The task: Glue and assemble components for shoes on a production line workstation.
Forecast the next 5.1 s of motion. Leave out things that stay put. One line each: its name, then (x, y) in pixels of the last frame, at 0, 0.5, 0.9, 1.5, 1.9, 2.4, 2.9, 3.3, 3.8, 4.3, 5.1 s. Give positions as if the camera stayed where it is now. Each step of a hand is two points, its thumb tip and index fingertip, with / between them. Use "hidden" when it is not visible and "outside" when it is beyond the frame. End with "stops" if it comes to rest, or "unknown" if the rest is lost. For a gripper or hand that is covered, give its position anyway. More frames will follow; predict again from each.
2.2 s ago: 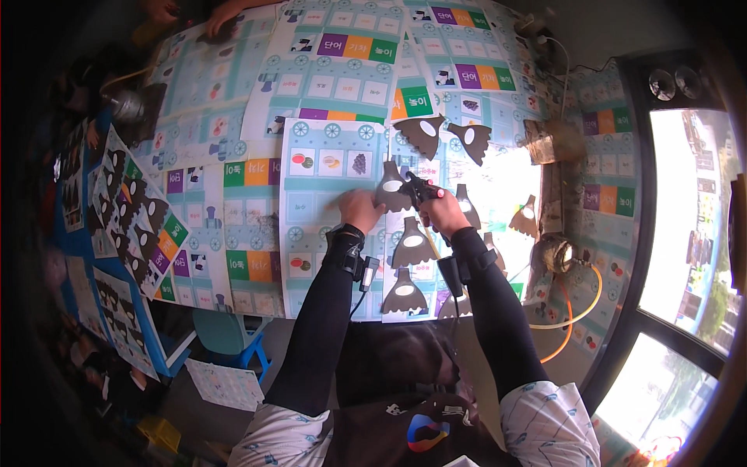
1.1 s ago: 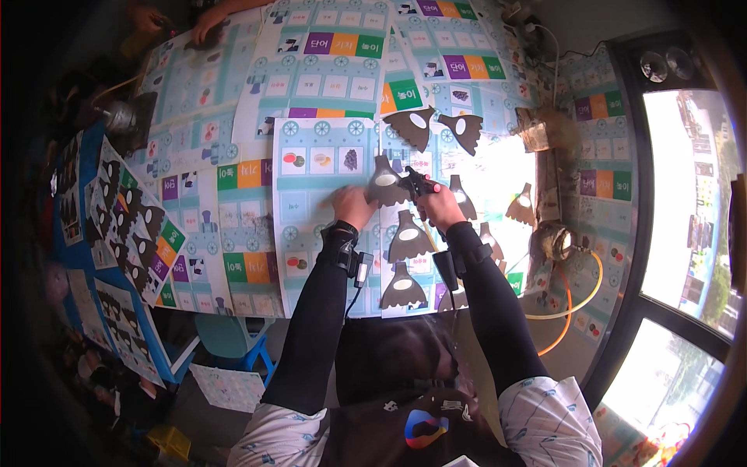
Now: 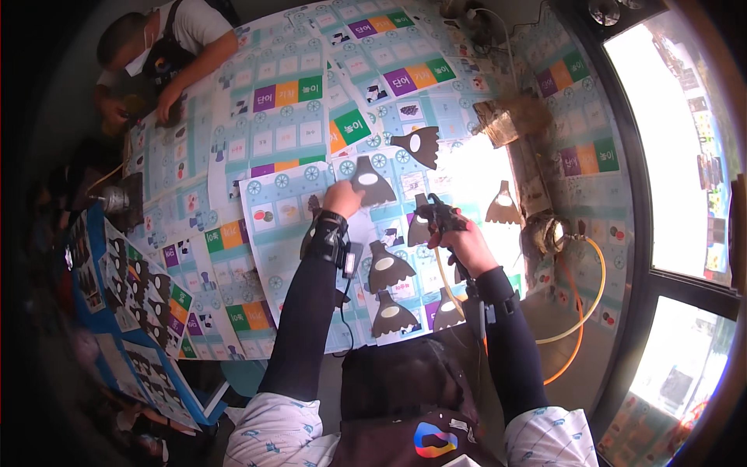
black glue spray gun: (440, 217) (392, 194) (386, 202) (395, 200) (403, 200) (388, 204) (498, 195) (539, 216) (520, 201) (422, 169) (413, 168)
dark fan-shaped shoe piece: (371, 184) (375, 204) (372, 204) (376, 203) (379, 203) (372, 203) (346, 207) stops
dark fan-shaped shoe piece: (418, 145) (418, 145) (418, 145) (418, 145) (418, 145) (418, 145) (418, 145) (427, 138) (414, 164) (399, 179) (396, 179)
left hand: (363, 193)/(352, 194) (372, 213)/(358, 216) (372, 213)/(357, 217) (369, 212)/(358, 214) (370, 212)/(360, 214) (370, 213)/(357, 216) (405, 172)/(377, 170) (419, 150)/(407, 146) (401, 173)/(397, 172) (388, 188)/(384, 192) (384, 188)/(384, 192)
right hand: (443, 237)/(437, 227) (397, 208)/(397, 214) (393, 214)/(396, 223) (402, 212)/(406, 220) (408, 215)/(411, 221) (394, 217)/(396, 226) (496, 219)/(489, 208) (536, 242)/(527, 224) (520, 225)/(509, 215) (422, 183)/(423, 191) (421, 184)/(420, 189)

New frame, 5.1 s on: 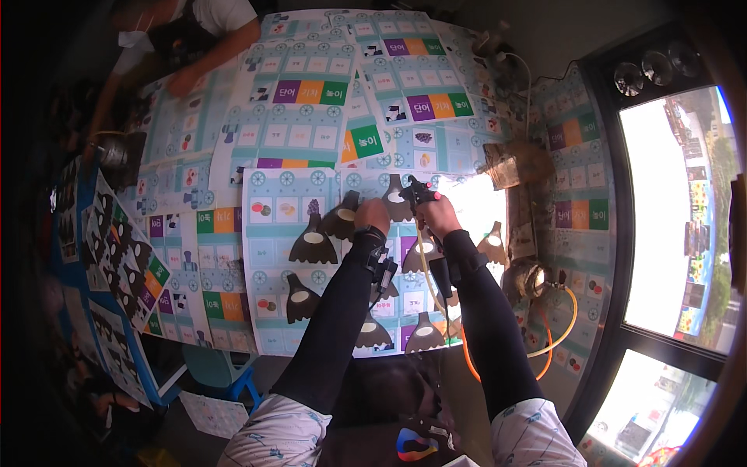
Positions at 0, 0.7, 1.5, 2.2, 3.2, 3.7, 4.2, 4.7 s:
black glue spray gun: (417, 194) (424, 195) (424, 198) (422, 196) (497, 322) (508, 326) stops
dark fan-shaped shoe piece: (343, 217) (343, 217) (343, 217) (343, 217) (343, 217) (326, 221) (368, 201) (380, 205)
dark fan-shaped shoe piece: (397, 201) (398, 201) (396, 201) (394, 201) (439, 197) stops
left hand: (382, 207)/(381, 210) (384, 206)/(378, 209) (381, 206)/(379, 208) (381, 206)/(376, 209) (323, 226)/(312, 220) (308, 224)/(303, 208) (348, 201)/(339, 193) (281, 266)/(266, 259)
right hand: (420, 210)/(418, 214) (423, 208)/(423, 217) (423, 213)/(422, 221) (421, 211)/(421, 218) (490, 334)/(503, 316) (495, 296)/(495, 284) (493, 255)/(498, 250) (494, 254)/(498, 249)

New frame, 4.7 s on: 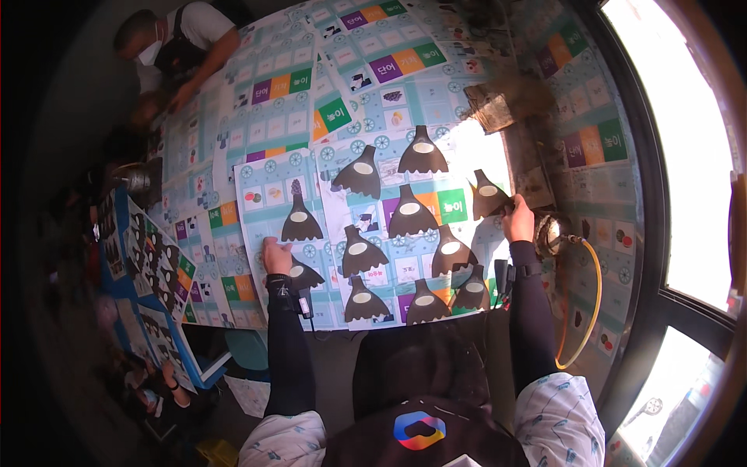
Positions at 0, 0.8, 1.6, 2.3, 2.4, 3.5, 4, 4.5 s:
dark fan-shaped shoe piece: (300, 221) (312, 211) (348, 197) (348, 197) (348, 197) (348, 197) (348, 197) (321, 219)
dark fan-shaped shoe piece: (360, 173) (360, 173) (360, 173) (360, 173) (360, 173) (360, 173) (360, 173) (328, 187)
dark fan-shaped shoe piece: (421, 153) (421, 153) (421, 153) (421, 153) (421, 153) (421, 153) (421, 153) (386, 147)
dark fan-shaped shoe piece: (489, 196) (454, 195) (454, 195) (454, 195) (454, 195) (454, 195) (454, 195) (433, 183)
dark fan-shaped shoe piece: (302, 274) (302, 274) (300, 268) (365, 245) (364, 246) (362, 243) (362, 243) (350, 268)
dark fan-shaped shoe piece: (362, 252) (362, 252) (362, 252) (362, 252) (362, 252) (362, 252) (362, 252) (397, 266)
printed sheet holding dark shoe pieces: (417, 225) (417, 225) (417, 225) (419, 217) (418, 217) (420, 211) (417, 209) (399, 213)
left hand: (291, 244)/(276, 239) (303, 201)/(306, 194) (299, 286)/(286, 280) (372, 270)/(365, 264) (365, 273)/(357, 268) (365, 344)/(363, 340) (368, 370)/(365, 369) (360, 387)/(359, 386)
right hand: (507, 208)/(511, 202) (493, 219)/(492, 205) (496, 292)/(496, 288) (482, 307)/(488, 299) (482, 306)/(487, 298) (470, 292)/(474, 293) (479, 282)/(482, 267) (493, 280)/(494, 262)

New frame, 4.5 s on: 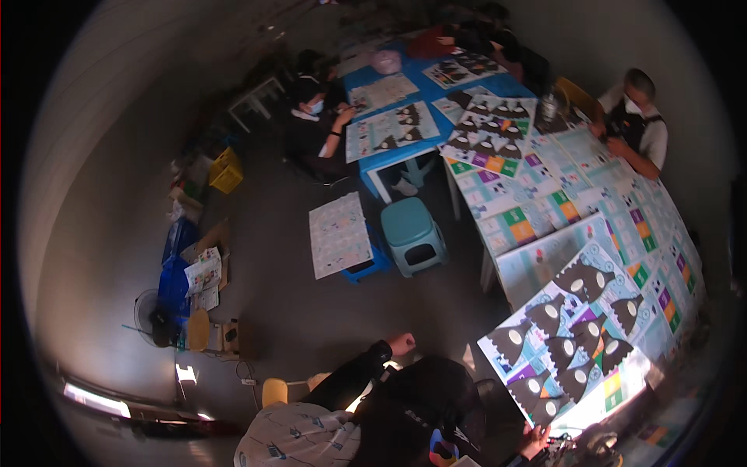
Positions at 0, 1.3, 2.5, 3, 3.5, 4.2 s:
dark fan-shaped shoe piece: (574, 281) (349, 185) (342, 194) (361, 196) (359, 204) (357, 203)
dark fan-shaped shoe piece: (595, 280) (368, 167) (353, 180) (368, 184) (367, 190) (364, 189)
dark fan-shaped shoe piece: (627, 312) (416, 151) (384, 163) (394, 171) stops
dark fan-shaped shoe piece: (614, 351) (433, 174) (397, 173) (406, 182) (405, 188) (402, 187)
dark fan-shaped shoe piece: (546, 314) (350, 222) (347, 216) (365, 216) (365, 225) (363, 225)
dark fan-shaped shoe piece: (561, 349) (395, 224) (376, 214) (388, 213) (389, 221) (385, 219)
printed sheet holding dark shoe pieces: (572, 339) (395, 213) (381, 216) (390, 216) stops
left hand: (417, 345)/(414, 343) (253, 211)/(257, 212) (337, 294)/(343, 289) (356, 290)/(361, 289) (355, 303)/(357, 302) (364, 310)/(364, 311)
right hand: (538, 429)/(550, 424) (469, 299)/(473, 286) (451, 289)/(454, 283) (446, 276)/(450, 270) (441, 276)/(446, 276) (447, 282)/(451, 279)

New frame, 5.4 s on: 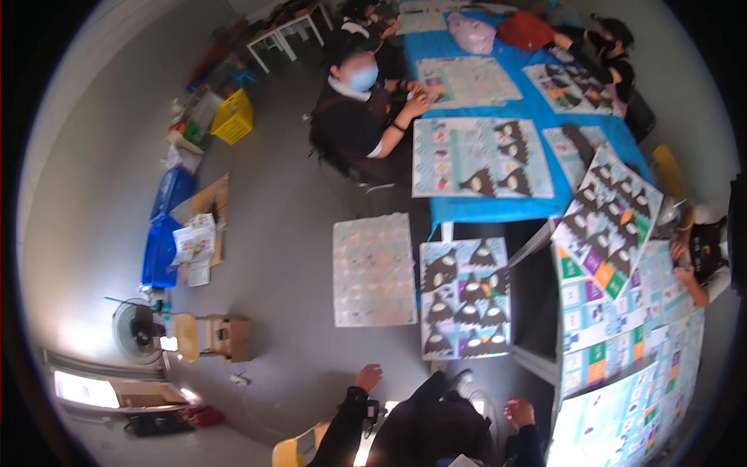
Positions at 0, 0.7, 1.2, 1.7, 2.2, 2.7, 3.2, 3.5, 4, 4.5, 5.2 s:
left hand: (379, 371)/(384, 369) (272, 332)/(277, 329) (243, 308)/(245, 306) (263, 212)/(266, 216) (255, 216)/(254, 222) (270, 211)/(271, 215) (248, 271)/(256, 256) (293, 362)/(311, 387) (405, 387)/(409, 418) (508, 325)/(506, 329) (535, 233)/(521, 223)
right hand: (512, 406)/(509, 403) (404, 451)/(401, 452) (297, 386)/(308, 379) (246, 285)/(256, 286) (237, 339)/(240, 335) (255, 333)/(257, 333) (299, 385)/(301, 383) (290, 446)/(310, 433) outside (496, 462)/(520, 452) (546, 455)/(550, 449)

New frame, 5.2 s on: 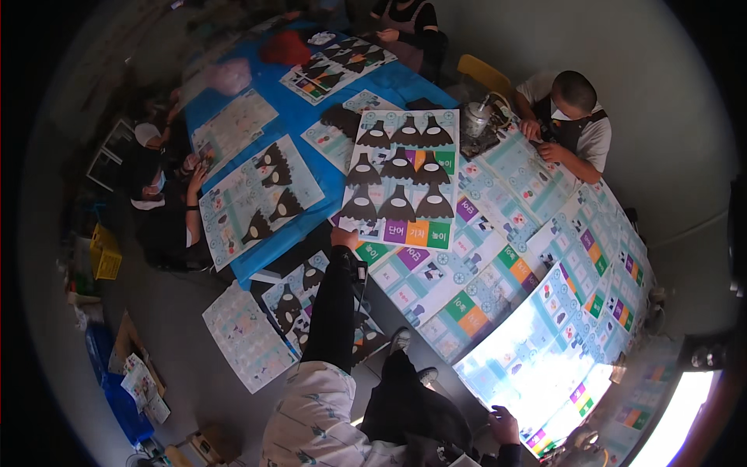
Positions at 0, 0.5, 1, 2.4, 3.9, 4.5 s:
printed sheet holding nine dark shoe pieces: (402, 177) (417, 177) (456, 248) (544, 377) (550, 370) (550, 370)
left hand: (355, 231)/(339, 229) (362, 229)/(362, 220) (385, 319)/(385, 308) (480, 382)/(476, 373) unknown
right hand: (490, 416)/(494, 408) (497, 413)/(500, 407) (507, 413)/(505, 407) (517, 436)/(523, 434) (513, 466)/(516, 465) outside

